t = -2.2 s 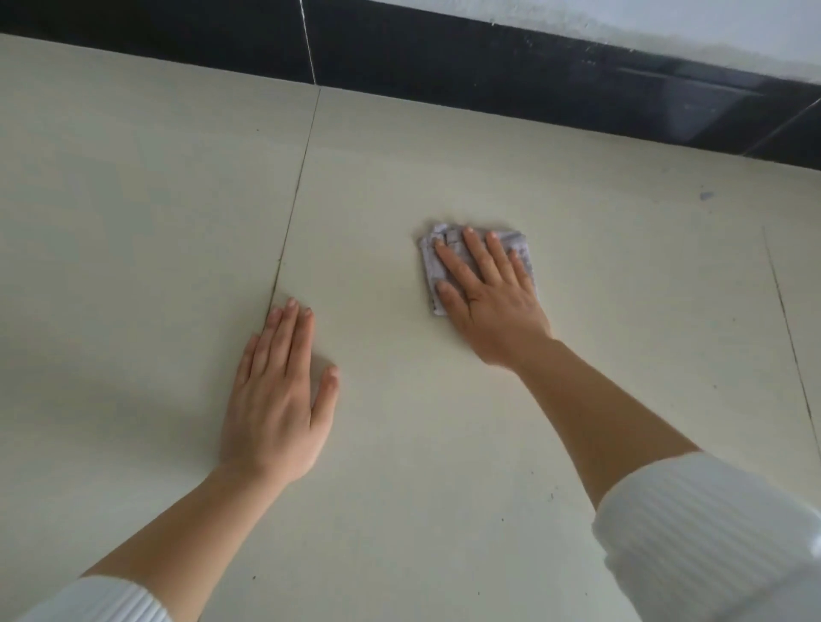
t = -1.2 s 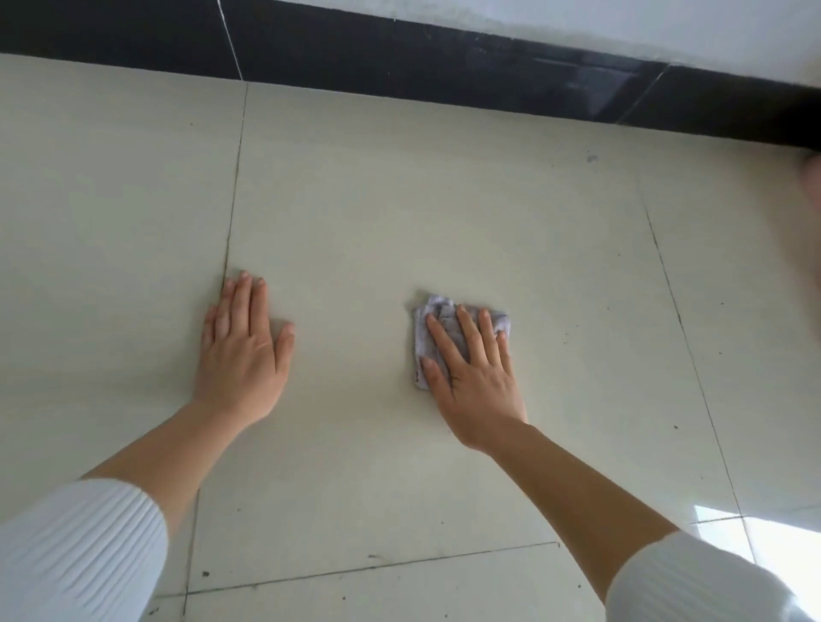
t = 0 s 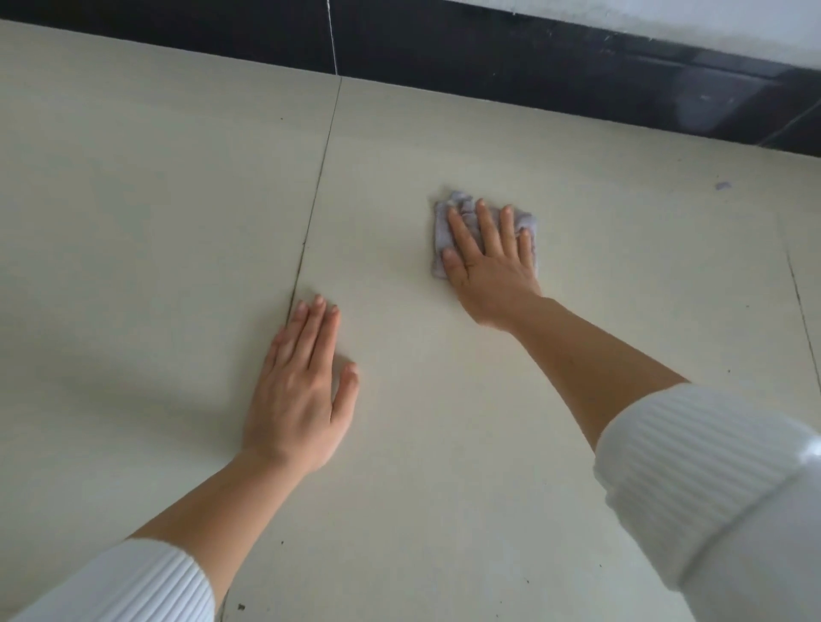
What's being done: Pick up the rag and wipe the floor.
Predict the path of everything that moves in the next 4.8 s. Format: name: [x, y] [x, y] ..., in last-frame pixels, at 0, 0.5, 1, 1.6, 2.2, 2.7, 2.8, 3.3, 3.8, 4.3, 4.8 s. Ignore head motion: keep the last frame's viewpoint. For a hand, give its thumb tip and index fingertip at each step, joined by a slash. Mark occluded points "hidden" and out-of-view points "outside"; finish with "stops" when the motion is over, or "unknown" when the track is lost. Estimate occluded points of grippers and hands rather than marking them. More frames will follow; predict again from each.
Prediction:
small gray-purple rag: [484, 239] [404, 428] [463, 210] [379, 306] [378, 324] [250, 614] outside [331, 512] [269, 486] [367, 619] outside
left hand: [346, 361]/[326, 310] [261, 346]/[246, 297] [225, 339]/[196, 296] [215, 341]/[194, 297] [222, 341]/[195, 295] [197, 425]/[192, 359] [183, 441]/[181, 376] [175, 448]/[176, 379] [105, 568]/[118, 455] [111, 585]/[97, 497] outside/[74, 530]
right hand: [449, 247]/[455, 205] [402, 462]/[371, 421] [430, 212]/[446, 174] [378, 341]/[348, 298] [339, 339]/[348, 287] outside/[219, 561] outside/[201, 613] [307, 521]/[337, 465] [228, 507]/[241, 436] outside/[350, 570] outside

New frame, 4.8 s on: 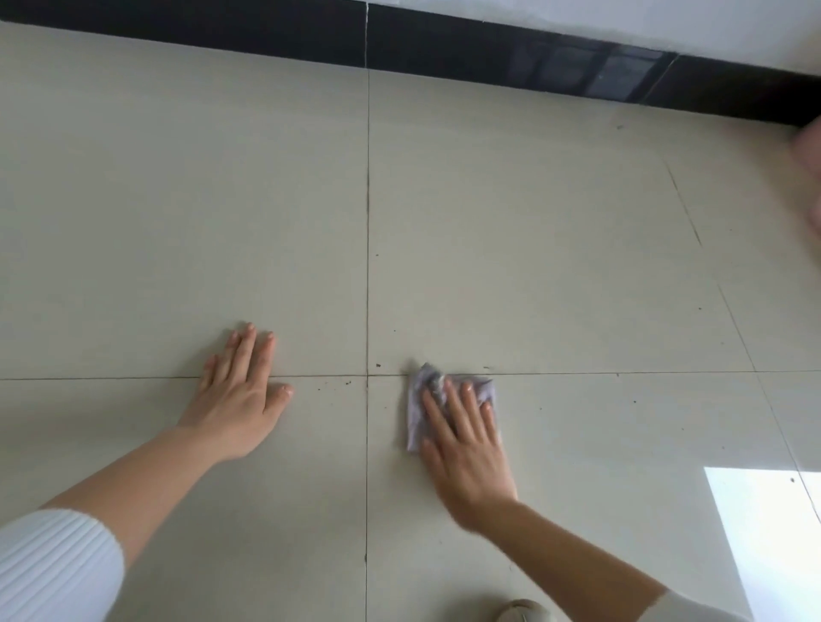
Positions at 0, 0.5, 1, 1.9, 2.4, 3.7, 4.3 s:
small gray-purple rag: [450, 410] [440, 311] [332, 309] [341, 183] [357, 197] [239, 138] [289, 170]
left hand: [286, 378]/[265, 329] [276, 375]/[230, 323] [248, 355]/[218, 328] [206, 257]/[166, 232] [204, 253]/[167, 232] [203, 257]/[163, 232] [205, 256]/[170, 236]
right hand: [427, 433]/[428, 385] [426, 329]/[425, 289] [320, 333]/[306, 292] [320, 193]/[331, 161] [347, 207]/[346, 182] [217, 148]/[215, 119] [270, 181]/[274, 150]

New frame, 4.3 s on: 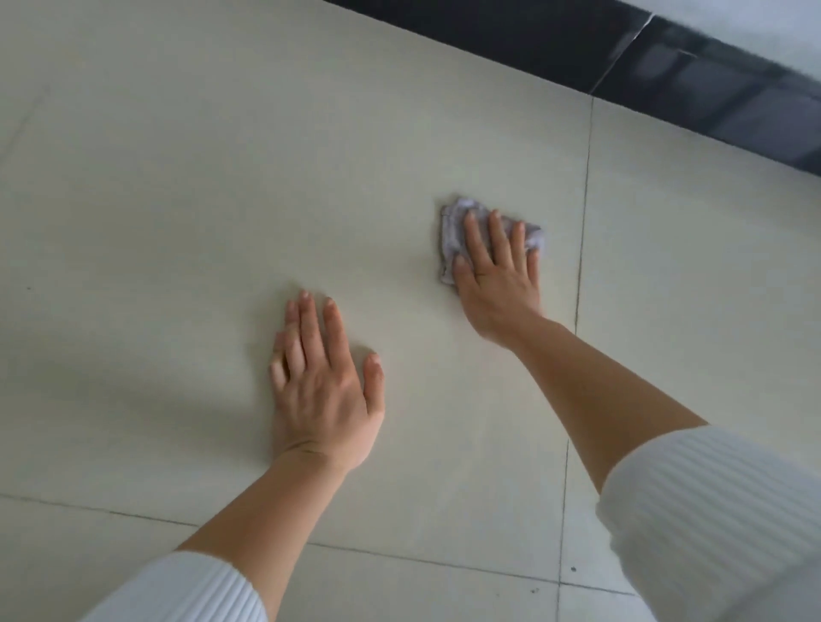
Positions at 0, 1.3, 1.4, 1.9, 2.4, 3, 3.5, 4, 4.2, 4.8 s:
small gray-purple rag: [489, 244] [482, 339] [484, 343] outside [419, 568] outside [452, 465] [175, 456] [147, 502] [248, 301]
left hand: [367, 357]/[323, 310] [304, 433]/[297, 351] [284, 461]/[272, 375] [240, 532]/[244, 452] outside/[16, 511] outside/[1, 515] [24, 556]/[13, 474] [8, 553]/[12, 477] outside [25, 383]/outside
right hand: [460, 255]/[472, 209] [448, 345]/[472, 300] [453, 350]/[477, 305] outside/[446, 600] [396, 592]/[414, 520] outside [420, 480]/[446, 418] [120, 502]/[145, 409] [147, 546]/[125, 478] [208, 317]/[229, 257]

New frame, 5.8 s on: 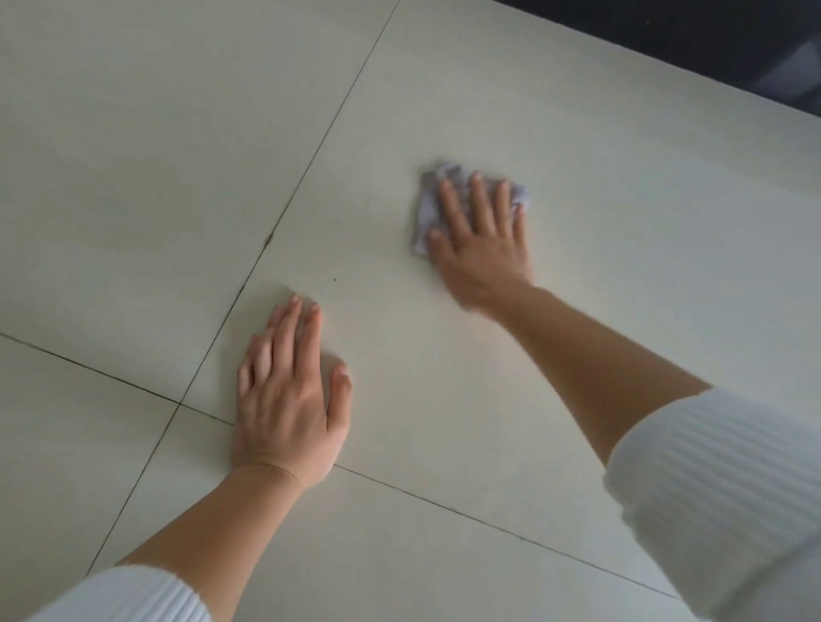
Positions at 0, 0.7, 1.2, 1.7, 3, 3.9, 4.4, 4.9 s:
small gray-purple rag: [470, 213] [494, 128] [399, 308] [397, 268] outside [290, 538] [404, 363] [353, 243]
left hand: [335, 365]/[308, 311] [337, 365]/[312, 312] [336, 364]/[308, 312] [334, 360]/[308, 305] [316, 615]/[303, 521] [125, 582]/[141, 458] [150, 329]/[134, 261] [145, 300]/[159, 248]
right hand: [434, 227]/[447, 176] [462, 129]/[498, 100] [410, 337]/[385, 295] [378, 292]/[378, 237] outside/[439, 615] [252, 602]/[266, 497] [375, 380]/[404, 320] [315, 257]/[351, 212]

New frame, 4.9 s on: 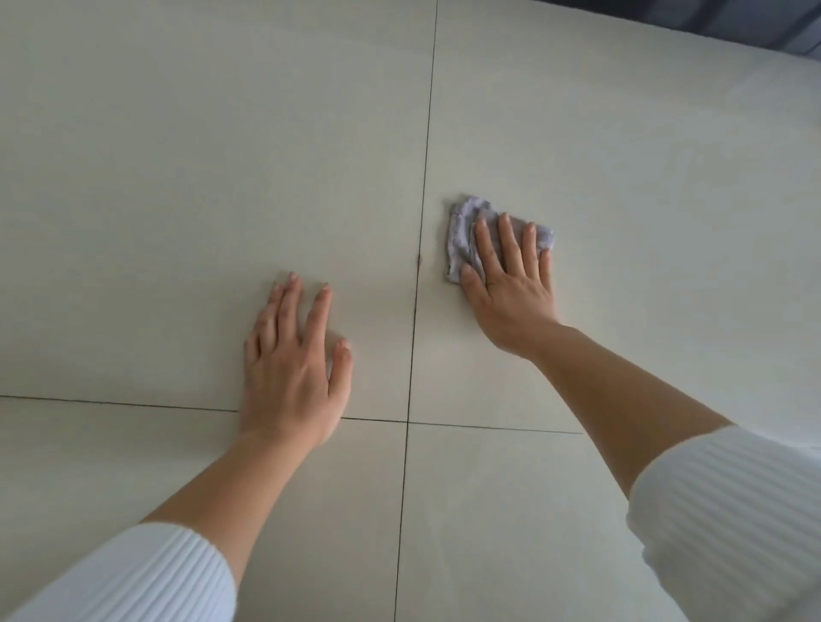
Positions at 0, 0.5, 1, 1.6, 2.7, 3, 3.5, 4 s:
small gray-purple rag: [498, 244] [475, 322] [494, 153] [439, 290] [409, 172] [460, 177] [489, 396] [392, 531]
left hand: [340, 340]/[320, 291] [340, 338]/[323, 289] [339, 339]/[321, 289] [339, 343]/[319, 300] [281, 252]/[238, 215] [281, 250]/[238, 209] [290, 356]/[242, 284] [312, 416]/[274, 345]
right hand: [466, 264]/[483, 217] [455, 340]/[464, 288] [465, 164]/[488, 129] [422, 319]/[406, 274] [407, 199]/[391, 156] [430, 195]/[448, 153] [478, 422]/[468, 369] [362, 576]/[365, 500]

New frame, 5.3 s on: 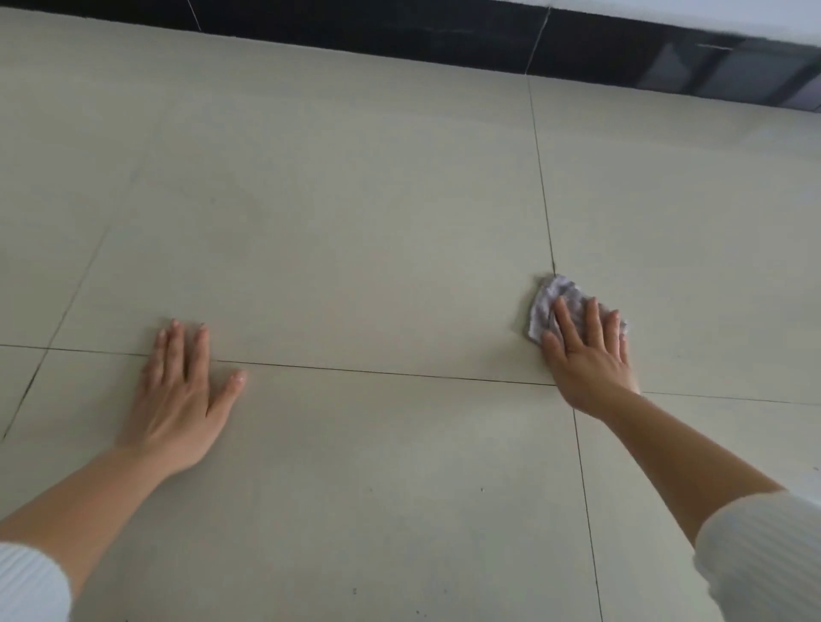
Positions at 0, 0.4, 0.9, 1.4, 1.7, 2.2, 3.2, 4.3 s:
small gray-purple rag: [576, 319] [350, 373] [444, 275] [278, 341] [238, 419] [349, 237] [461, 180] [362, 120]
left hand: [239, 372]/[197, 328] [232, 374]/[197, 330] [155, 340]/[132, 303] [138, 319]/[125, 290] [143, 321]/[127, 290] [149, 321]/[133, 290] [182, 238]/[144, 217] [182, 231]/[144, 213]
right hand: [548, 329]/[563, 296] [313, 408]/[321, 359] [424, 296]/[433, 259] [256, 373]/[257, 337] [223, 461]/[221, 413] [328, 259]/[337, 227] [437, 185]/[457, 167] [337, 123]/[350, 109]

